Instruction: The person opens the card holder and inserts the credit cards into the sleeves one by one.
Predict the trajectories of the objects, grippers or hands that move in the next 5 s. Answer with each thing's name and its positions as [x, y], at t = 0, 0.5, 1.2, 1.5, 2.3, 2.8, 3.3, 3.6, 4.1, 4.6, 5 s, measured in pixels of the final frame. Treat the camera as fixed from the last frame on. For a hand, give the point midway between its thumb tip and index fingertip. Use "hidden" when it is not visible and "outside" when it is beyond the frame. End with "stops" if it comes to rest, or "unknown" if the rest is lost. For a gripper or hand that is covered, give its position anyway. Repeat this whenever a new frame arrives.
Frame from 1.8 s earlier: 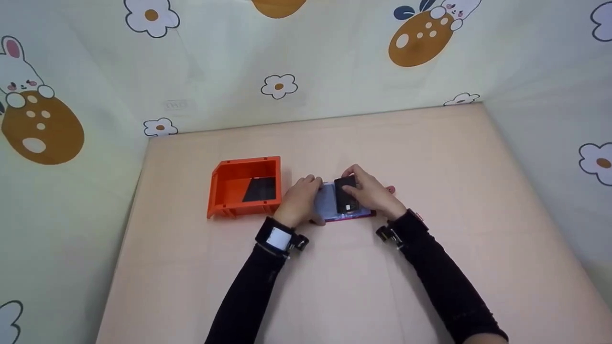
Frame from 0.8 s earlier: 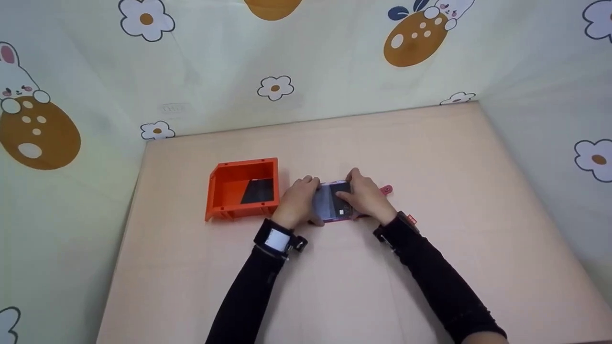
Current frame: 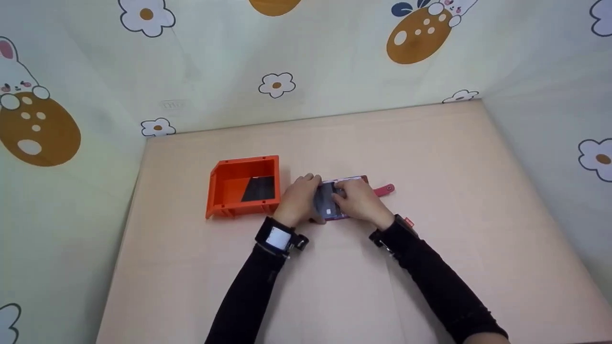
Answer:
left hand: [320, 203] [320, 203] [320, 204] [321, 203] [320, 203] [297, 171] [255, 191] [252, 190] [247, 189] [253, 192] [260, 192]
right hand: [329, 198] [328, 202] [331, 198] [340, 200] [355, 198] stops

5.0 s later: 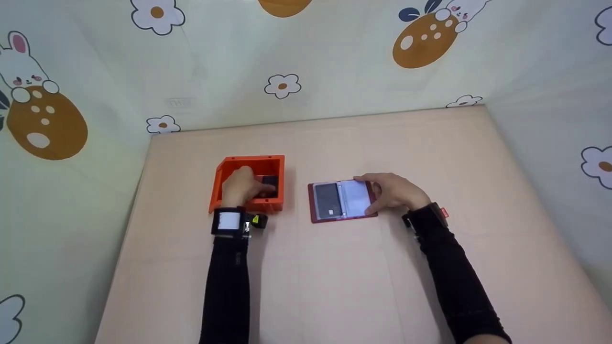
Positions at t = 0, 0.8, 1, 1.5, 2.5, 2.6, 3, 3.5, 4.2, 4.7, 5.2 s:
black credit card: hidden hidden hidden hidden [258, 182] [255, 180] [246, 178] [246, 167] [252, 145] [255, 145] [258, 146]
left hand: [264, 192] [264, 183] [263, 182] [268, 188] [254, 176] [251, 176] [245, 171] [243, 157] [245, 142] [250, 138] [253, 142]

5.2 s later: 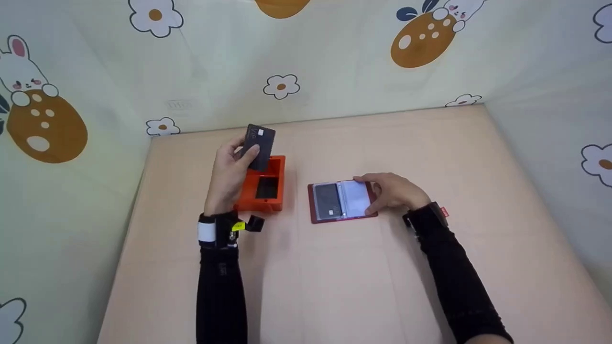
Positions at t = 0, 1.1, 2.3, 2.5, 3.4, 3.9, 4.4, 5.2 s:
black credit card: [257, 147] [330, 190] [340, 199] [345, 198] [355, 198] stops
left hand: [252, 143] [326, 184] [336, 194] [338, 194] [349, 205] [349, 205] [348, 202] [339, 202]
right hand: [357, 199] [357, 199] [357, 199] [356, 199] [356, 200] [356, 199] [352, 189] [356, 175]

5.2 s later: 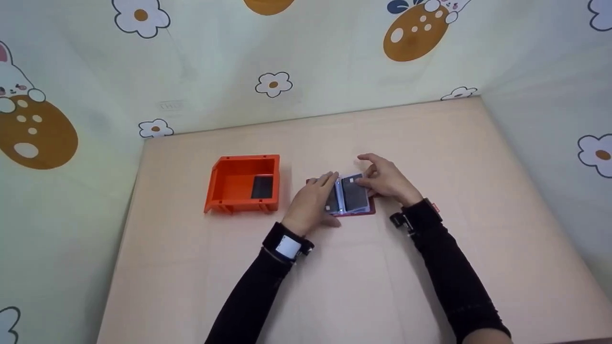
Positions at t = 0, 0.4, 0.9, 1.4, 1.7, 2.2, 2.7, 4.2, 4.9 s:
black credit card: [355, 193] [331, 193] stops
left hand: [335, 200] [331, 198] [325, 203] [306, 178] [254, 181] [256, 186] [264, 184] [264, 178] [264, 187]
right hand: [351, 172] [331, 186] [349, 196] [356, 194] stops

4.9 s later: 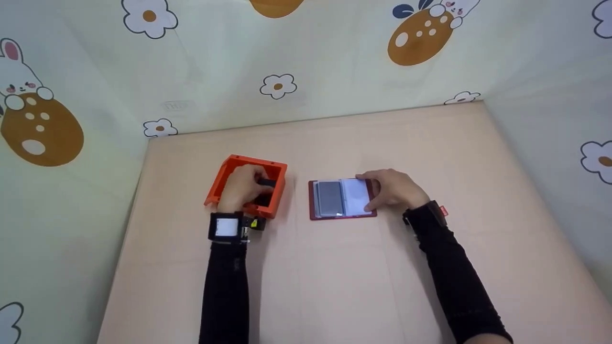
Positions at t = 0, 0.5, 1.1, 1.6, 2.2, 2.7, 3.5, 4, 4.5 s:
black credit card: [264, 191] [253, 169] [264, 161] [321, 179] [327, 183] [328, 184] [346, 177] [374, 156] [375, 141]
left hand: [266, 188] [250, 157] [259, 147] [316, 163] [323, 168] [321, 168] [331, 173] [331, 203] [331, 202]
right hand: [358, 196] [358, 197] [358, 197] [358, 196] [358, 196] [340, 163] [347, 160] [373, 142] [369, 147]

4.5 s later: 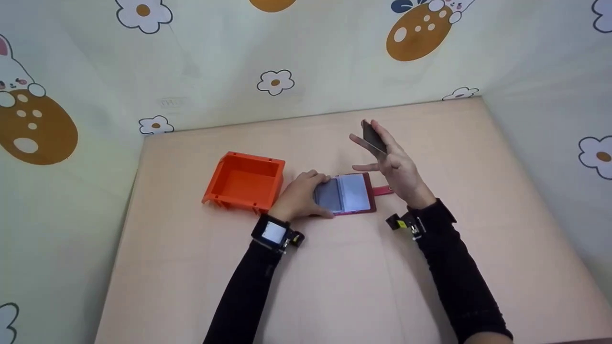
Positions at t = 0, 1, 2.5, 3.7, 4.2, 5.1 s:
black credit card: [374, 138] [362, 164] [345, 193] [327, 196] stops
right hand: [368, 144] [358, 156] [345, 199] [332, 201] [346, 196] [357, 193]

